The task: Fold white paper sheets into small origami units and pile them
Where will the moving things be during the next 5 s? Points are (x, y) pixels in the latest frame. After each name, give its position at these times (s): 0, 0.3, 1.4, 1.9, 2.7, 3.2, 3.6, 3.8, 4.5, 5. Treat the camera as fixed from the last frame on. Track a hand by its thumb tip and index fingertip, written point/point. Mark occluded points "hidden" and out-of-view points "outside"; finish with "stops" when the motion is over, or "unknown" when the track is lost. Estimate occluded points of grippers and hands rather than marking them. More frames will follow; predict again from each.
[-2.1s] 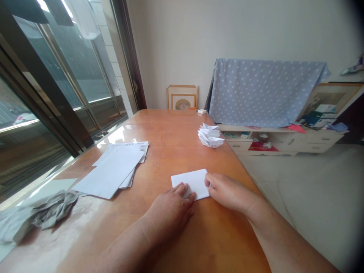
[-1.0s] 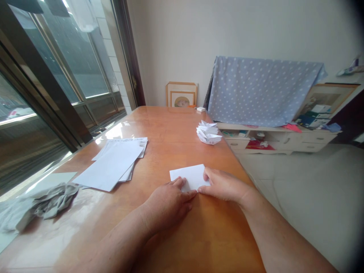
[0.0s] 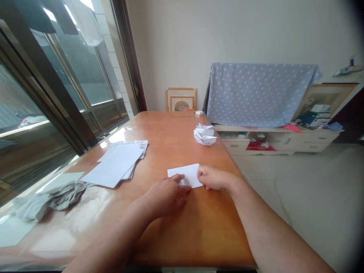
folded white paper sheet: (186, 177) (187, 177) (185, 179) (187, 172) (185, 153) (189, 161) (186, 184) stops
left hand: (186, 199)/(190, 194) (191, 197)/(188, 198) (166, 198)/(164, 203) (176, 183)/(172, 190) (168, 160)/(169, 167) (169, 167)/(169, 168) (169, 181)/(177, 181) (170, 186)/(179, 186) (179, 181)/(178, 176) (176, 183)/(175, 179)
right hand: (203, 182)/(201, 182) (202, 183)/(202, 182) (202, 185)/(201, 182) (202, 166)/(202, 169) (200, 153)/(196, 148) (196, 160)/(193, 159) (205, 193)/(198, 195) (202, 190)/(200, 194) (194, 178)/(200, 180) (193, 178)/(199, 181)

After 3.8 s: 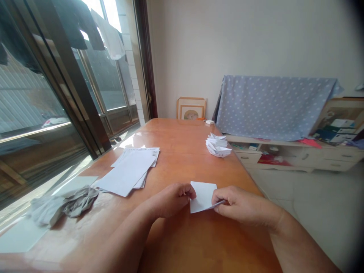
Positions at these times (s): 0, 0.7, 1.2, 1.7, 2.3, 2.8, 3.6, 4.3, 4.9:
folded white paper sheet: (204, 197) (206, 197) (204, 198) (203, 198) (202, 196) (204, 194) (202, 159) (200, 182) (202, 186)
left hand: (186, 200)/(196, 201) (196, 196)/(193, 190) (192, 197)/(191, 192) unknown
right hand: (222, 210)/(219, 213) (211, 193)/(216, 196) (208, 193)/(215, 197) (208, 191)/(215, 195) (208, 189)/(215, 195) (208, 185)/(215, 191) (212, 165)/(209, 162) (212, 191)/(212, 191) (208, 184)/(206, 178)

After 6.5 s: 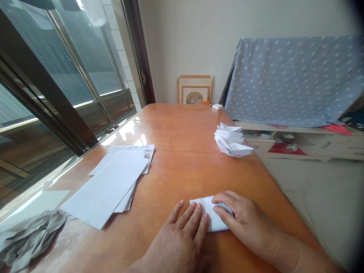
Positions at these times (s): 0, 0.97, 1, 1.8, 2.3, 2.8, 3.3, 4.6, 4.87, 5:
left hand: (213, 258)/(210, 220) (212, 256)/(211, 220) (212, 257)/(211, 220) (202, 225)/(200, 224) (204, 223)/(202, 221) (203, 226)/(208, 212) (203, 228)/(209, 215) (197, 232)/(206, 220) (194, 232)/(207, 217) (193, 232)/(207, 216)
right hand: (219, 207)/(213, 206) (227, 219)/(223, 225) (227, 221)/(224, 227) (228, 221)/(227, 230) (222, 269)/(216, 250) outside/(214, 241) outside/(219, 236) (225, 244)/(221, 249) (225, 252)/(217, 253) (223, 253)/(216, 256)

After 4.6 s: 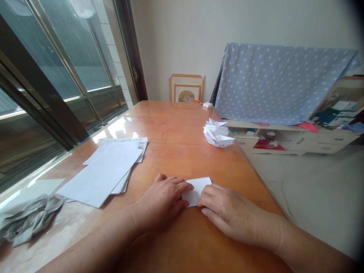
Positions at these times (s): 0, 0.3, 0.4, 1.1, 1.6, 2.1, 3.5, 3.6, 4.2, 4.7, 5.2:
folded white paper sheet: (197, 191) (197, 192) (196, 192) (196, 192) (195, 192) (196, 192) (192, 214) (195, 214) (198, 212) (193, 218) (193, 217)
left hand: (186, 203)/(193, 194) (183, 203)/(194, 191) (182, 203)/(194, 191) (183, 200)/(192, 192) (177, 190)/(181, 172) (178, 181)/(176, 179) (186, 200)/(190, 195) (184, 204)/(191, 195) (180, 211)/(196, 205) (180, 210)/(192, 205) (179, 208)/(194, 197)
right hand: (207, 209)/(204, 213) (207, 213)/(201, 217) (205, 215)/(200, 219) (195, 225)/(188, 221) (195, 226)/(188, 221) (196, 226)/(190, 223) (195, 191)/(194, 183) (193, 199)/(193, 193) (211, 198)/(216, 198) (207, 210)/(201, 210) (209, 213)/(205, 216)

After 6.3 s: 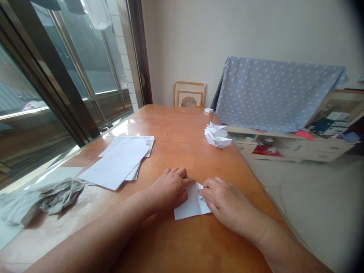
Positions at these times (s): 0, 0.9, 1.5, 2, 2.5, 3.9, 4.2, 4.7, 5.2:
folded white paper sheet: (194, 202) (194, 201) (195, 201) (198, 202) (201, 201) stops
left hand: (184, 192)/(196, 186) (185, 192)/(194, 185) (192, 191)/(193, 187) (198, 194)/(192, 187) (199, 197)/(192, 186) stops
right hand: (205, 196)/(202, 199) (206, 195)/(206, 203) (209, 199)/(205, 202) (212, 202)/(206, 205) (216, 191)/(205, 192) (225, 203)/(234, 210) (221, 190)/(225, 202) (213, 202)/(214, 203) (213, 203)/(213, 203)

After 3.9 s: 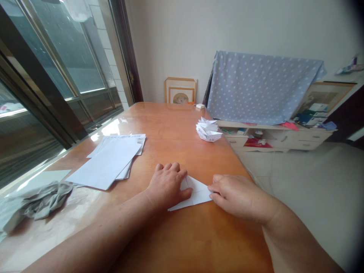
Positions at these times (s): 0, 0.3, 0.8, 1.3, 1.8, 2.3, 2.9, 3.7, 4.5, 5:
folded white paper sheet: (193, 193) (193, 193) (193, 193) (192, 193) (190, 191) (189, 195) (189, 186) (188, 185) (190, 198) (188, 193)
left hand: (190, 189)/(184, 180) (190, 189)/(183, 181) (192, 190)/(191, 180) (192, 190)/(186, 178) (189, 188)/(186, 178) (186, 181)/(187, 174) (176, 179)/(177, 175) (177, 182)/(179, 178) (174, 200)/(179, 201) (175, 192)/(176, 190)
right hand: (214, 193)/(222, 199) (210, 182)/(214, 192) (203, 193)/(204, 194) (202, 194)/(203, 195) (201, 178)/(203, 184) (199, 177)/(200, 181) (184, 191)/(185, 175) (181, 214)/(182, 189) (183, 240)/(189, 206) (184, 235)/(186, 203)

